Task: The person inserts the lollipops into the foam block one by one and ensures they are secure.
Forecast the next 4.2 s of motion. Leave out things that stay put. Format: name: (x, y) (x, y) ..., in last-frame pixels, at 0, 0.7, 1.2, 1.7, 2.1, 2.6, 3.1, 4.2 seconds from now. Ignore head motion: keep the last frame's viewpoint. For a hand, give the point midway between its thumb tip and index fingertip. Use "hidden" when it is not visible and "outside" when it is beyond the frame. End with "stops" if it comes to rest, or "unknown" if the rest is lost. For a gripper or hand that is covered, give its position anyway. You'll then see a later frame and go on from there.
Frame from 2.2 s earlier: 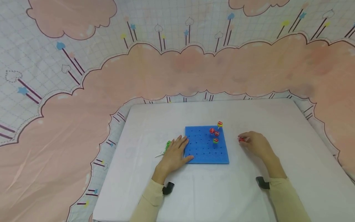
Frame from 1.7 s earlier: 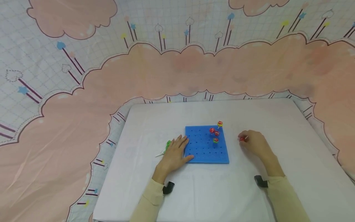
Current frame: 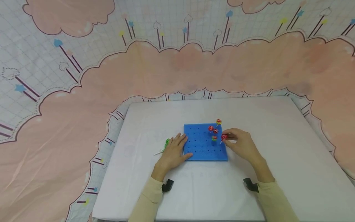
right hand: (219, 138) (218, 139) (217, 142) (216, 142) (216, 138) (221, 139) (218, 145) unknown

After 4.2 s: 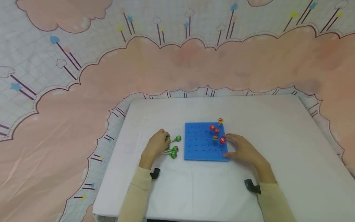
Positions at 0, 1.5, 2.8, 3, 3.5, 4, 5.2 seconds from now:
green lollipop: (167, 138) (187, 133) (189, 136) stops
left hand: (166, 139) (185, 133) (188, 137) (188, 137) (189, 137) (186, 136) (175, 140)

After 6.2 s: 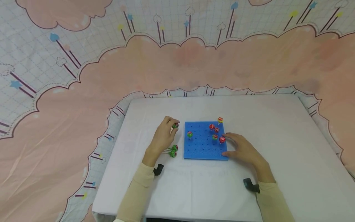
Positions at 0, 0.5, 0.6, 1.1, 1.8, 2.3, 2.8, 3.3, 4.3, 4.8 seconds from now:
green lollipop: (175, 126) (180, 123) (182, 123) (191, 127) (195, 132) stops
left hand: (175, 126) (180, 124) (182, 124) (191, 129) (194, 134) (194, 134) (194, 135) (194, 136) (176, 134) (165, 144)

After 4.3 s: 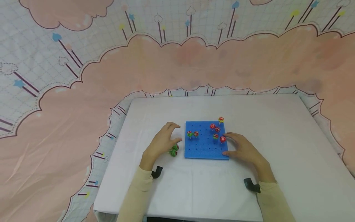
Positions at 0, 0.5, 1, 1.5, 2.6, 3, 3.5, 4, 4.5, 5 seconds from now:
green lollipop: (167, 145) (167, 145) (167, 142) (166, 141) (182, 137) (186, 137) (187, 139) (188, 139) stops
left hand: (177, 134) (166, 143) (165, 145) (164, 143) (180, 138) (184, 139) (185, 140) (186, 141) (186, 143) (187, 144)

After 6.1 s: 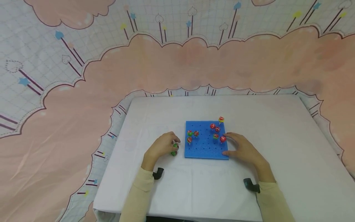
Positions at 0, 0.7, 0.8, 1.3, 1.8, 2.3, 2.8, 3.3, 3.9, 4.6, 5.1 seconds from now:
green lollipop: (175, 146) (177, 146) (176, 146) (176, 142) (180, 139) (187, 143) (189, 144) (189, 146) stops
left hand: (176, 146) (175, 148) (175, 148) (177, 143) (179, 141) (184, 143) (187, 145) (188, 147) (188, 148) (177, 150) (171, 156)

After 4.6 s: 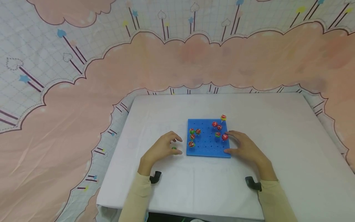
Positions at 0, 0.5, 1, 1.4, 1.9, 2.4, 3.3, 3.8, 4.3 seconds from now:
green lollipop: (174, 149) (173, 150) (175, 148) (180, 147) (189, 148) (193, 141) (199, 140) stops
left hand: (178, 147) (172, 153) (174, 151) (179, 150) (187, 150) (192, 144) (197, 141) (197, 142) (197, 145)

